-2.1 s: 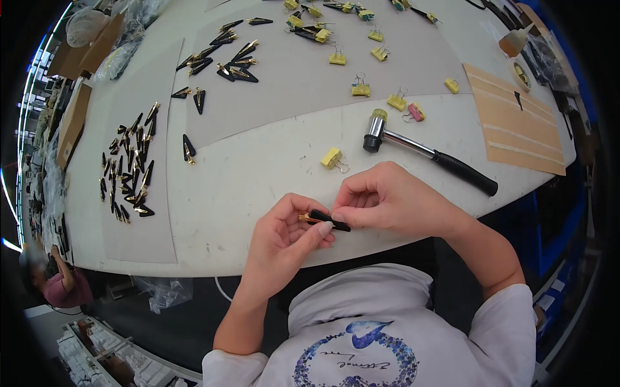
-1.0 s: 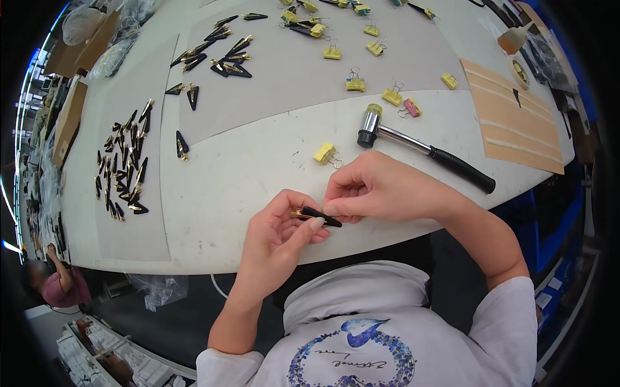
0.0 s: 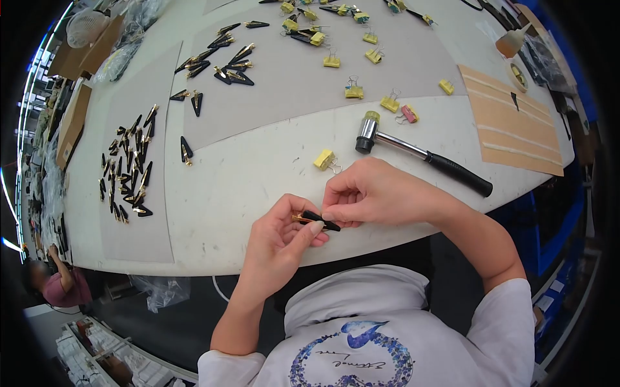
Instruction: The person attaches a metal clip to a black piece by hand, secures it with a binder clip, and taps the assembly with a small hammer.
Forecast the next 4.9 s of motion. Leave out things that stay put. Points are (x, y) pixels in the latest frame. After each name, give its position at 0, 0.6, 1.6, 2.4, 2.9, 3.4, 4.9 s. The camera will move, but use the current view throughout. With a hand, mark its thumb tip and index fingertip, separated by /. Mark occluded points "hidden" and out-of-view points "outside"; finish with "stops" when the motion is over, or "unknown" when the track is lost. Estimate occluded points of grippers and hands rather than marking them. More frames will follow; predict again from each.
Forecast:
right hand: (336, 214)/(346, 219) (339, 216)/(343, 219) (321, 211)/(340, 212) (326, 210)/(339, 207) (349, 221)/(345, 217) (341, 225)/(348, 222) (347, 219)/(351, 216)

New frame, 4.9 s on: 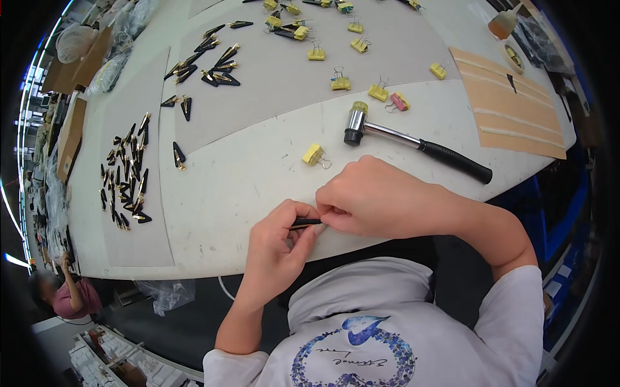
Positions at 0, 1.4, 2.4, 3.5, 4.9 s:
black triangular piece with gold metal clip: (307, 223) (300, 215) (280, 241) (287, 247) (317, 267)
left hand: (316, 226)/(315, 218) (314, 221)/(310, 213) (281, 252)/(276, 234) (307, 266)/(310, 252) (318, 271)/(320, 261)
right hand: (338, 214)/(342, 211) (333, 219)/(334, 210) (297, 259)/(301, 240) (298, 245)/(306, 244) (318, 258)/(322, 259)

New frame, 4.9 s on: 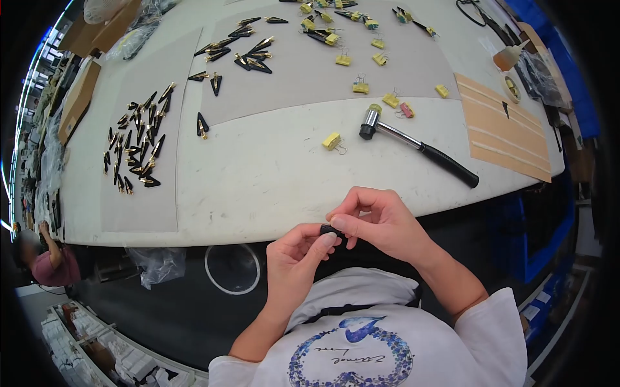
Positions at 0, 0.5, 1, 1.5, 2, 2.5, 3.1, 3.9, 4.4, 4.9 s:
black triangular piece with gold metal clip: (331, 232) (328, 227) (328, 227) (327, 228) (325, 217) (326, 218) (325, 218) (326, 224) (325, 221) (337, 231)
small hammer with black handle: (417, 144) (417, 144) (417, 144) (378, 209) (366, 229) (367, 232) (360, 236) (370, 214) (376, 202) (366, 202)
left hand: (330, 237)/(332, 230) (320, 258)/(323, 249) (327, 249)/(326, 245) (325, 247)/(326, 241) (324, 246)/(325, 243) (327, 248)/(327, 243) (324, 245)/(326, 239) (326, 243)/(328, 238) (327, 244)/(328, 239) (333, 253)/(332, 246)
right hand: (337, 219)/(337, 224) (344, 244)/(333, 236) (403, 159)/(403, 136) (378, 212)/(358, 189) (360, 239)/(336, 219) (361, 241)/(334, 223) (355, 243)/(330, 223) (359, 222)/(336, 198) (361, 210)/(343, 187) (347, 222)/(342, 210)

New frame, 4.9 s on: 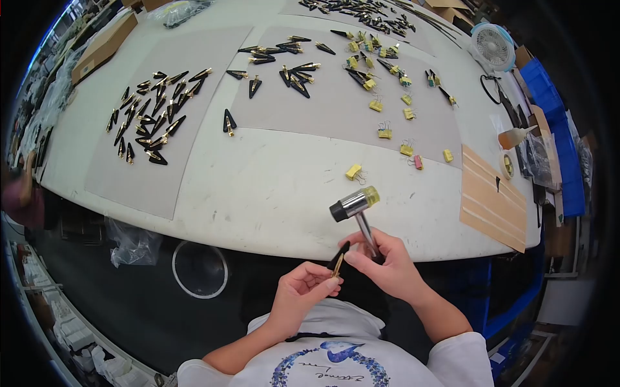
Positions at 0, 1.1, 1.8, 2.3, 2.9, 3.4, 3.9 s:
black triangular piece with gold metal clip: (339, 259) (316, 264) (320, 265) (315, 255) (322, 266) stops
small hammer with black handle: (369, 239) (345, 254) (345, 258) (351, 267) (341, 262) (344, 258) (361, 253)
left hand: (329, 278)/(329, 271) (315, 265)/(316, 268) stops
right hand: (353, 253)/(349, 241) (345, 260)/(334, 234) (345, 266)/(332, 239) (346, 267)/(330, 240) (342, 266)/(327, 238) (342, 270)/(330, 243) (347, 263)/(340, 236)

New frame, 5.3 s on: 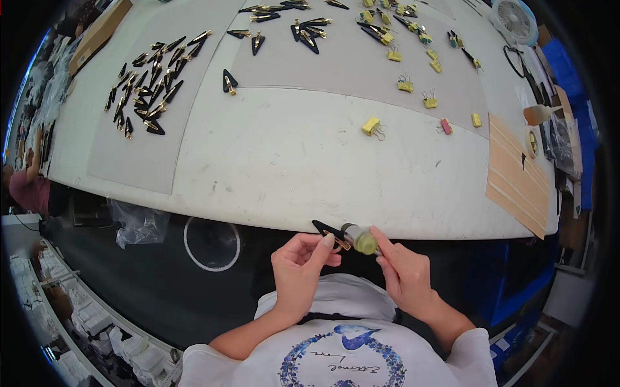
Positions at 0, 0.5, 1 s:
small hammer with black handle: (386, 257) (387, 259) (398, 268)

